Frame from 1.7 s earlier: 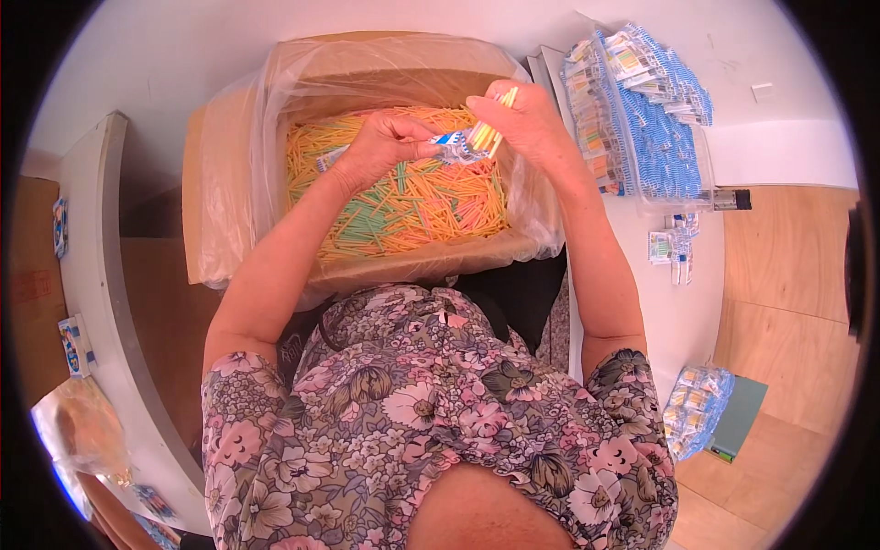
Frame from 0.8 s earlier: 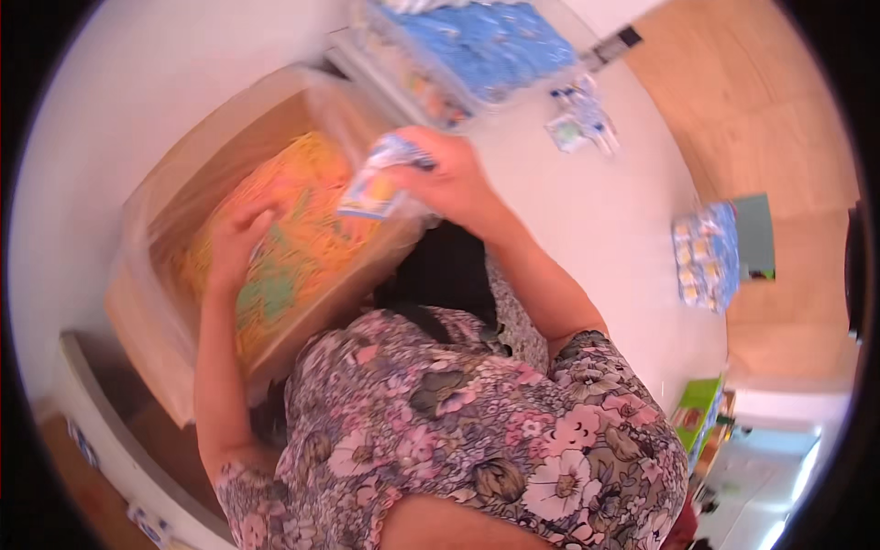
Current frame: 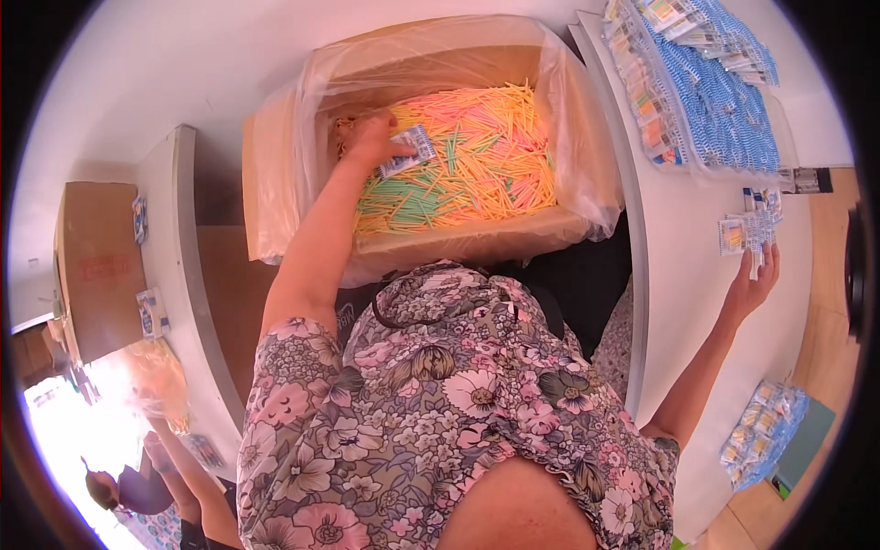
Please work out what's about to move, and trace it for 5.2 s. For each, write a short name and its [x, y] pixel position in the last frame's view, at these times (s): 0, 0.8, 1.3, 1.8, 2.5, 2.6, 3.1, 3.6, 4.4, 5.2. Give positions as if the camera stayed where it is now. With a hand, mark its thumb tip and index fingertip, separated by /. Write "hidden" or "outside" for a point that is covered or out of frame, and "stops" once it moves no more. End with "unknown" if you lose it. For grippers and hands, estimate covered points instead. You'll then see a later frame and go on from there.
blue and white plastic pouch: [407, 148] [435, 125] [459, 93] [449, 85] [441, 90] [442, 93] [491, 151] [498, 161] [489, 139] [493, 137]
bunch of colored candy sticks: hidden hidden hidden [501, 107] [505, 89] [503, 90] [486, 91] [477, 104] [526, 167] [495, 106]
left hand: [405, 150]/[390, 126] [414, 108]/[415, 108] [427, 89]/[430, 94] [414, 81]/[418, 82] [411, 81]/[422, 81] [416, 83]/[426, 81] [466, 133]/[477, 131] [476, 146]/[482, 143] [469, 132]/[478, 125] [473, 140]/[480, 134]
right hand: [752, 250]/[767, 241] [482, 121]/[482, 100] [514, 146]/[516, 135] [490, 118]/[495, 109] [483, 84]/[485, 92] [483, 82]/[485, 89] [472, 87]/[467, 101] [459, 110]/[478, 108] [520, 149]/[532, 158] [483, 94]/[497, 104]

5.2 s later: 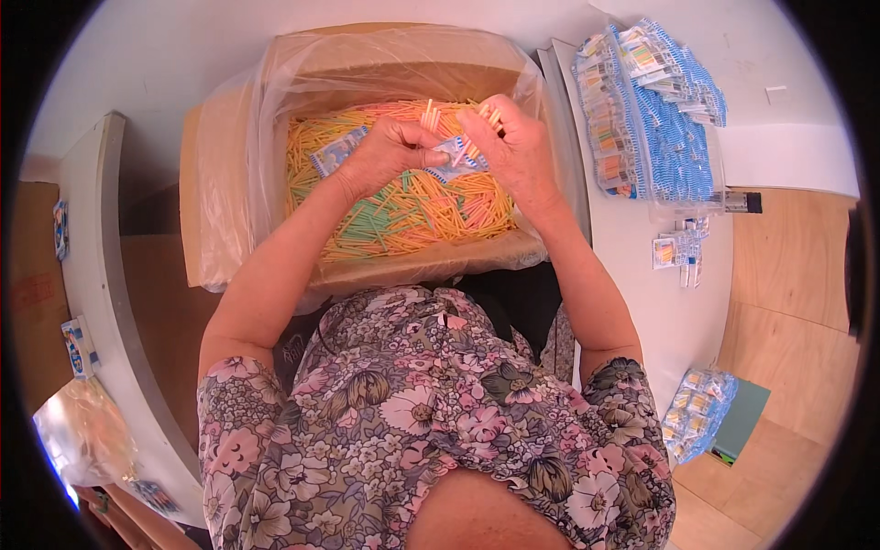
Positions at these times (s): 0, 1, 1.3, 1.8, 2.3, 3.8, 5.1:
blue and white plastic pouch: [455, 157] [449, 148] [451, 151] [445, 153] [555, 206] [665, 253] [665, 253]
blue and white plastic pouch: [340, 151] [340, 151] [340, 151] [340, 151] hidden [357, 155] [381, 100]
bunch of colored candy sticks: [478, 132] [474, 211] [500, 144] [460, 143] hidden hidden hidden
left hand: [443, 161]/[449, 154] [437, 151]/[441, 143] [438, 155]/[442, 147] [437, 150]/[444, 148] [411, 133]/[421, 134] [330, 144]/[327, 140] [389, 93]/[390, 102]
right hand: [470, 118]/[480, 130] [474, 208]/[490, 212] [498, 118]/[503, 135] [462, 124]/[467, 127] [590, 212]/[596, 195] [608, 244]/[611, 236] [456, 146]/[453, 136]

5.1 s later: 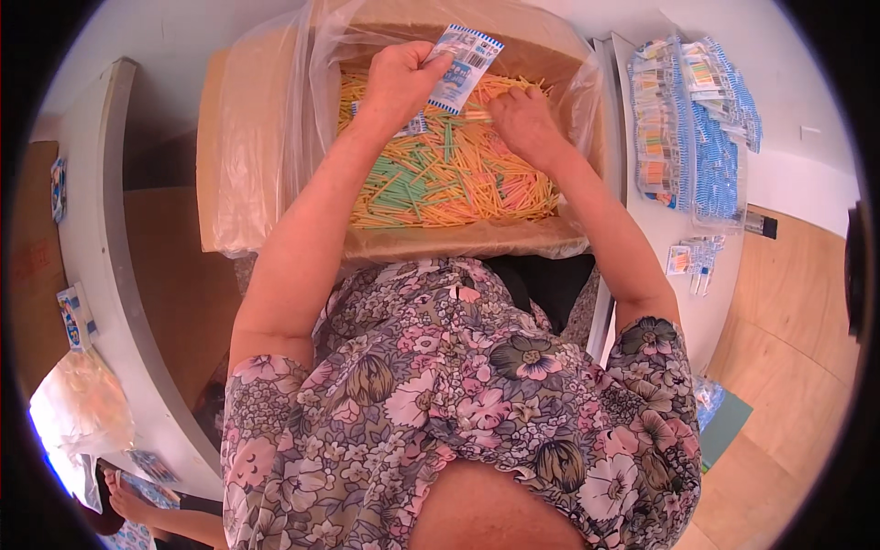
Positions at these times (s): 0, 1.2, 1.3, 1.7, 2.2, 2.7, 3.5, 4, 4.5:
blue and white plastic pouch: [459, 69] [495, 146] [495, 144] [490, 162] [494, 178] [491, 175] [496, 174] [506, 145] [502, 149]
bunch of colored candy sticks: [492, 113] [571, 100] [572, 105] [547, 108] [509, 122] [527, 117] [516, 114] [546, 135] [578, 160]
left hand: [449, 59]/[446, 68] [490, 139]/[493, 140] [492, 137]/[494, 139] [487, 159]/[485, 161] [498, 169]/[505, 163] [485, 164]/[499, 165] [492, 167]/[487, 162] [501, 138]/[510, 142] [491, 149]/[498, 145]
right hand: [501, 123]/[500, 112] [572, 66]/[556, 96] [570, 74]/[556, 103] [543, 87]/[535, 109] [529, 97]/[483, 108] [522, 104]/[495, 88] [492, 116]/[508, 119] [518, 165]/[529, 172] [568, 118]/[578, 138]

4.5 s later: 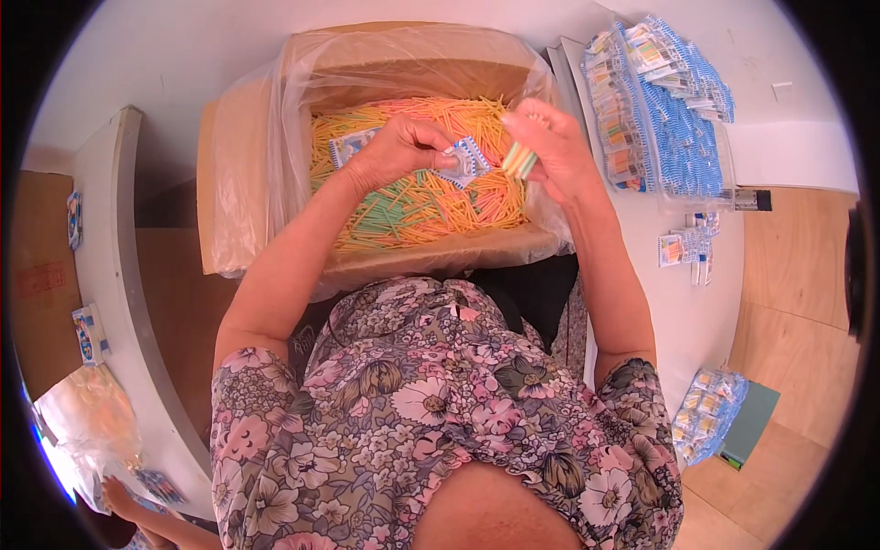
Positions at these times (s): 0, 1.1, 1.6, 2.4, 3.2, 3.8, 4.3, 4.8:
blue and white plastic pouch: [462, 162] [475, 161] [662, 248] [679, 248] stops
blue and white plastic pouch: [353, 147] [353, 147] [353, 147] [360, 153] [405, 109] [416, 104] stops
bunch of colored candy sticks: hidden hidden hidden hidden hidden [492, 156] [490, 119] [472, 122]
left hand: [450, 163]/[456, 159] [448, 165]/[449, 166] [409, 118]/[409, 118] [346, 139]/[342, 133] [406, 102]/[410, 104] [412, 95]/[414, 100] [406, 92]/[411, 97] [408, 89]/[414, 92]
right hand: [505, 118]/[519, 134] [475, 166]/[488, 150] [672, 243]/[677, 238] [684, 257]/[695, 248] [483, 171]/[483, 163] [494, 159]/[492, 155] [481, 115]/[484, 125] [451, 93]/[454, 100]

